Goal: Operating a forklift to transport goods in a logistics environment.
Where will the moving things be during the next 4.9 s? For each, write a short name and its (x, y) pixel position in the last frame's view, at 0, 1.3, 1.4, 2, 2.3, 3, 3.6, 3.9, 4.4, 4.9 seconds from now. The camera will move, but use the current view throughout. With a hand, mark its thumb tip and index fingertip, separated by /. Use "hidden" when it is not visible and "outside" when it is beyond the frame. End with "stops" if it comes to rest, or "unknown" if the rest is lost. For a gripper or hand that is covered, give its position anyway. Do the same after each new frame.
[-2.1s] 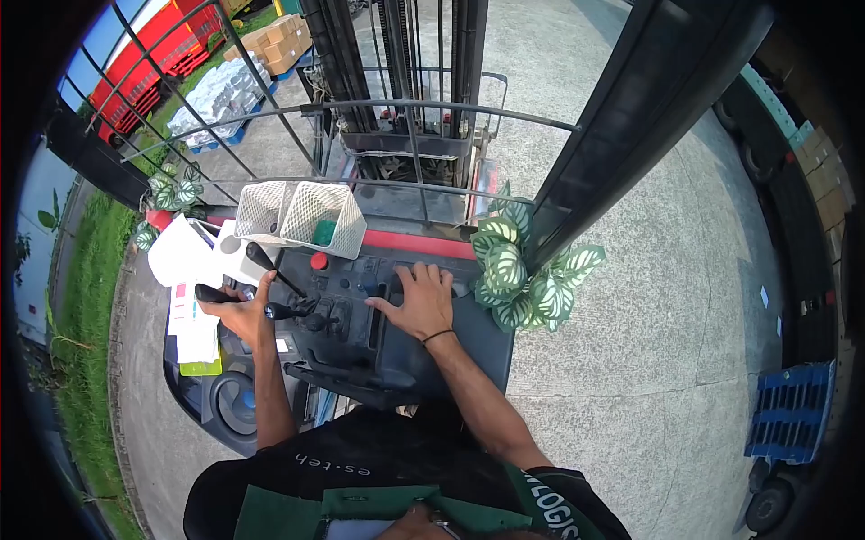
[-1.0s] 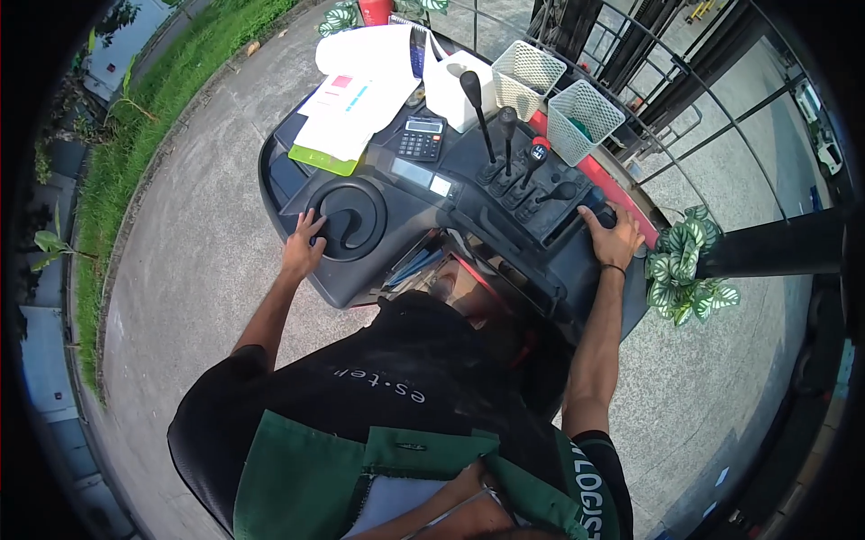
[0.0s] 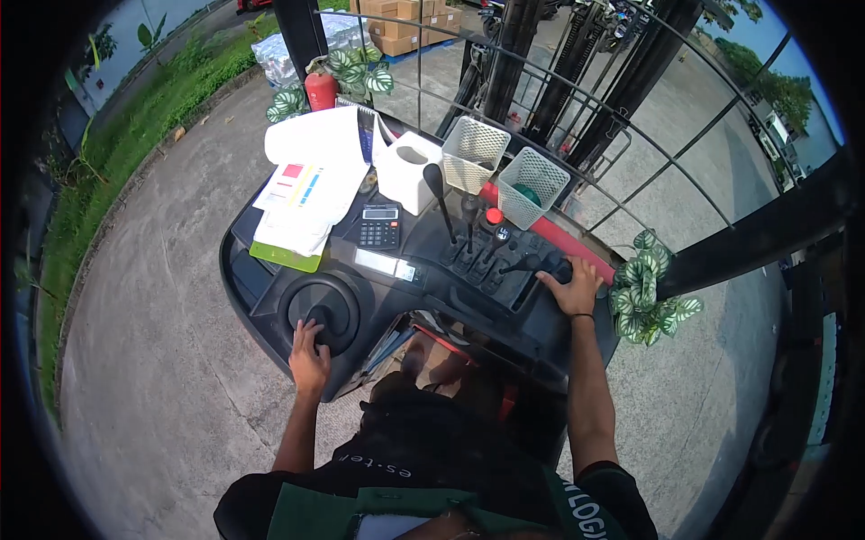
black steering wheel: (319, 313) (341, 301) (335, 310) (345, 297) (330, 308) (324, 308) (326, 299) (331, 302) (325, 305) (323, 306)
blue-knobbed travel lever: (560, 270) (579, 258) (580, 260) (575, 256) (555, 269) (539, 250) (559, 243) (561, 249) (570, 264) (565, 273)
left hand: (319, 346)/(318, 326) (338, 254)/(339, 235) (300, 282)/(294, 265) (393, 305)/(400, 292) (322, 335)/(324, 321) (312, 243)/(301, 236) (302, 274)/(298, 270) (352, 237)/(347, 230) (299, 288)/(291, 282) (306, 315)/(302, 315)
right hand: (537, 277)/(566, 259) (557, 264)/(582, 246) (559, 263)/(583, 248) (551, 269)/(575, 241) (544, 280)/(549, 244) (527, 236)/(535, 232) (532, 251)/(560, 221) (541, 255)/(569, 243) (546, 271)/(576, 248) (555, 275)/(579, 253)

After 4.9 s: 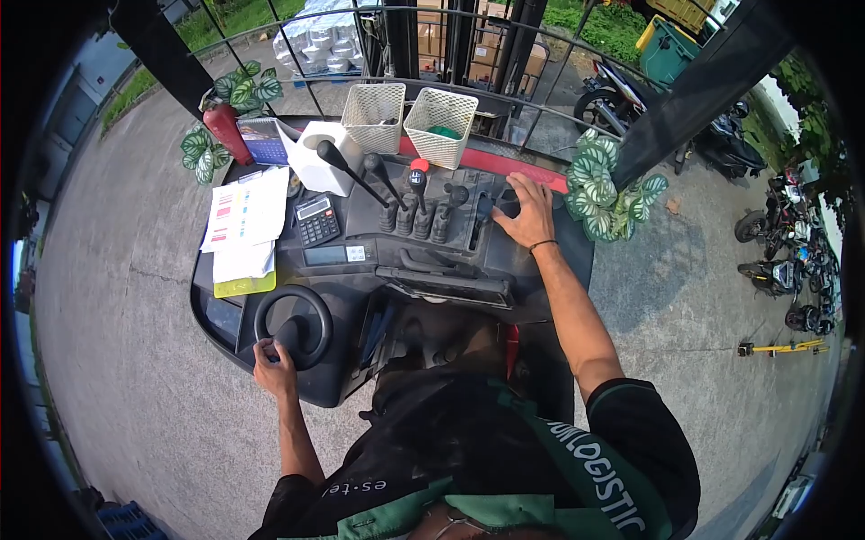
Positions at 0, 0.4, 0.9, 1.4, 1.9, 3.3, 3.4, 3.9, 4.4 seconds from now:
long black lift lever: (331, 154) (331, 154) (331, 154) (330, 185) (361, 166) (332, 205) (330, 206) (333, 211) (334, 197)
short black hydraulic lever: (458, 194) (458, 194) (458, 194) (458, 194) (458, 194) (465, 214) stops
left hand: (276, 342)/(273, 344) (316, 343)/(313, 349) (342, 280)/(337, 283) (345, 159)/(340, 140) (405, 189)/(387, 162) (382, 223)/(340, 155) (379, 225)/(339, 157) (381, 235)/(344, 171) (381, 216)/(350, 157)
right hand: (493, 209)/(511, 178) (493, 204)/(514, 171) (493, 202)/(505, 169) (501, 198)/(515, 169) (502, 195)/(517, 165) (470, 234)/(460, 201) (469, 241)/(457, 212) (466, 233)/(458, 210) (473, 245)/(460, 212)

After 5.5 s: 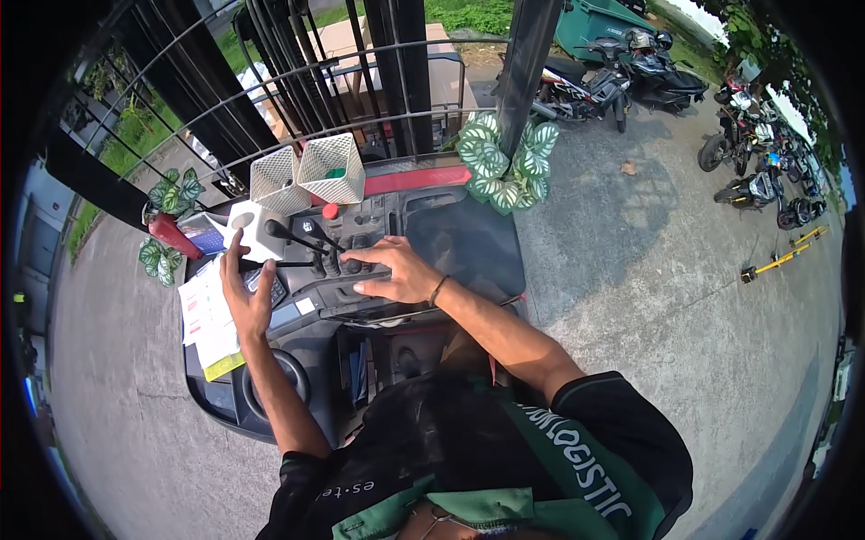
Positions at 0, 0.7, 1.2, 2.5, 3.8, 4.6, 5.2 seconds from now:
long black lift lever: (249, 266) (234, 299) (247, 305) (244, 287) (236, 318) (246, 317) (243, 235)
blue-knobbed travel lever: hidden (384, 252) (384, 258) (388, 229) (393, 243) (395, 236) (394, 231)
short black hydraulic lever: (351, 266) (353, 234) stops
left hand: (272, 264)/(240, 232) (252, 306)/(222, 274) (255, 313)/(224, 282) (258, 289)/(227, 266) (247, 334)/(220, 313) (258, 308)/(239, 296) (228, 364)/(233, 380)
right hand: (360, 294)/(344, 260) (372, 235)/(372, 216) (369, 269)/(376, 252) (390, 218)/(378, 230) (381, 257)/(385, 235) (376, 253)/(389, 227) (379, 252)/(392, 217)

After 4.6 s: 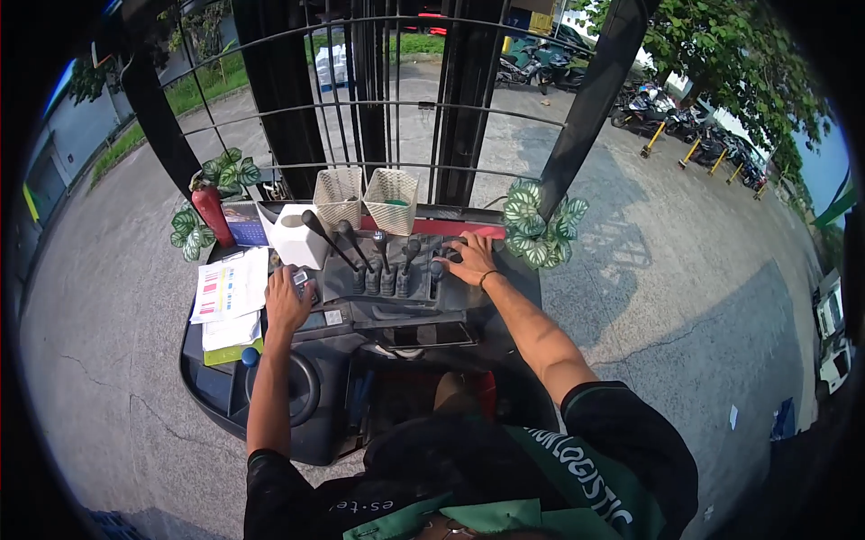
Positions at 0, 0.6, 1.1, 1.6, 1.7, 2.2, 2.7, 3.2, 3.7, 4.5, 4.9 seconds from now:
black steering wheel: (285, 389) (279, 381) (288, 380) (284, 389) (284, 387) (286, 342) (286, 343) (290, 381) (297, 385) (288, 388) (289, 390)
long black lift lever: (292, 293) (320, 209) stops
blue-knobbed travel lever: (450, 255) (451, 249) (459, 252) (467, 257) (467, 254) (453, 201) (446, 210) (466, 236) (464, 232) (448, 233) (451, 235)
left hand: (312, 285)/(295, 269) (251, 339)/(249, 358) (284, 386)/(290, 392) (257, 381)/(258, 394) (253, 380)/(256, 393) (254, 311)/(257, 328) (261, 285)/(255, 298) (345, 341)/(301, 328) (332, 348)/(326, 319) (253, 339)/(246, 322) (291, 320)/(288, 314)
right hand: (434, 263)/(446, 246) (440, 262)/(452, 237) (444, 269)/(458, 240) (455, 277)/(468, 246) (454, 275)/(468, 245) (442, 212)/(454, 195) (434, 221)/(449, 204) (456, 250)/(465, 218) (442, 233)/(469, 220) (427, 239)/(453, 224) (431, 241)/(459, 223)

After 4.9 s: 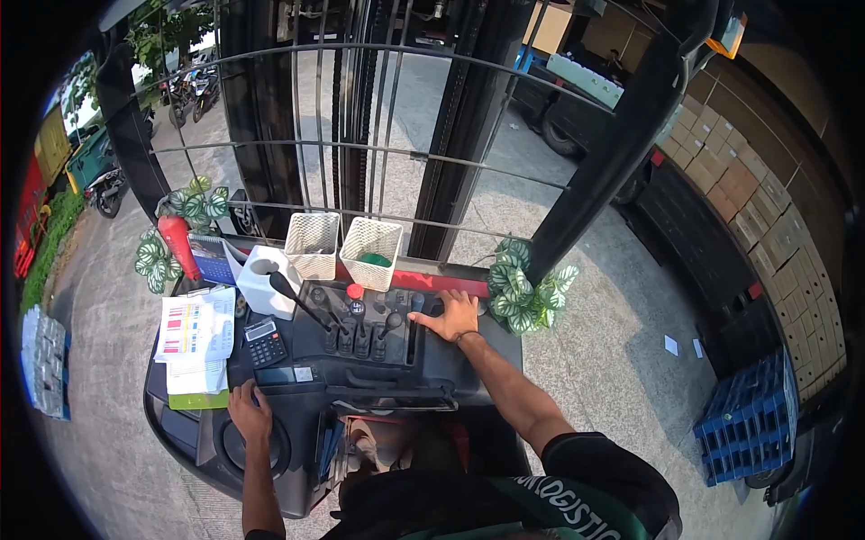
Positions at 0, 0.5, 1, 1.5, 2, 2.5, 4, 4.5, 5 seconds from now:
black steering wheel: (254, 444) (255, 437) (259, 440) (258, 441) (256, 431) (247, 424) (267, 439) (265, 436) (229, 433)
blue-knobbed travel lever: (430, 308) (445, 300) (452, 296) (467, 297) (484, 300) (483, 295) (494, 293) (486, 302) (400, 320)
left hand: (256, 390)/(253, 382) (297, 449)/(294, 444) (283, 466)/(278, 473) (261, 463)/(245, 469) (310, 451)/(292, 448) (286, 402)/(261, 394) (338, 432)/(301, 425) (316, 469)/(293, 454) (264, 406)/(256, 405)
right hand: (409, 318)/(440, 294) (425, 316)/(453, 285) (437, 311)/(462, 288) (458, 317)/(479, 288) (477, 319)/(494, 287) (477, 315)/(491, 283) (491, 315)/(501, 285) (480, 320)/(485, 285) (380, 328)/(401, 296)

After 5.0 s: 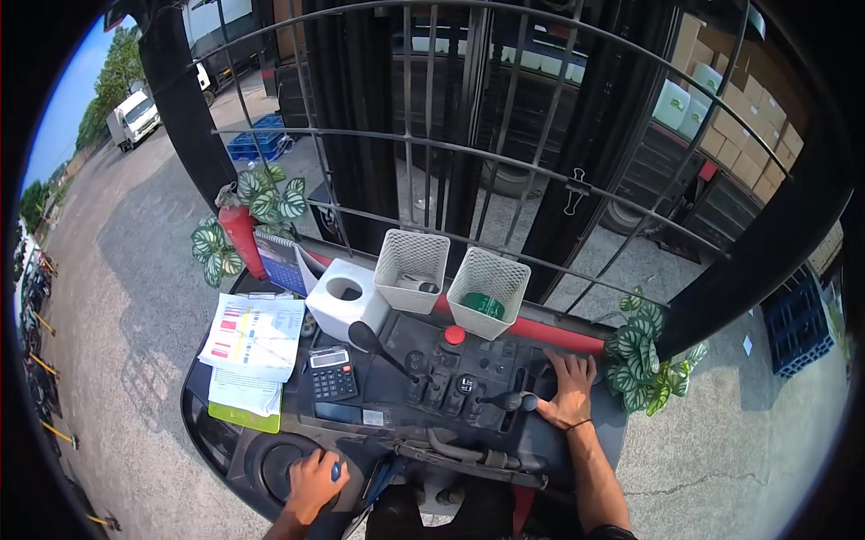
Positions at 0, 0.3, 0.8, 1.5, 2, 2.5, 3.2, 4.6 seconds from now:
black steering wheel: (291, 472) (310, 486) (310, 485) (319, 496) (319, 496) (319, 496) (319, 496) (308, 496)
long black lift lever: (365, 337) (365, 337) (365, 337) (365, 337) (363, 399) (363, 425) (372, 398) (391, 354)
blue-knobbed travel lever: (546, 387) (551, 387) (573, 386) (604, 406) (595, 401) (619, 407) (564, 396) (546, 400)
left hand: (342, 466)/(332, 465) (348, 501)/(338, 496) (247, 456)/(244, 456) (407, 469)/(370, 438) (435, 434)/(431, 422) (408, 484)/(383, 472) (405, 452)/(363, 408) (347, 485)/(336, 502)
right hand: (520, 398)/(549, 354) (520, 410)/(554, 350) (557, 405)/(579, 342) (592, 427)/(615, 362) (599, 406)/(619, 359) (604, 419)/(610, 383) (552, 394)/(558, 360) (526, 402)/(529, 380)

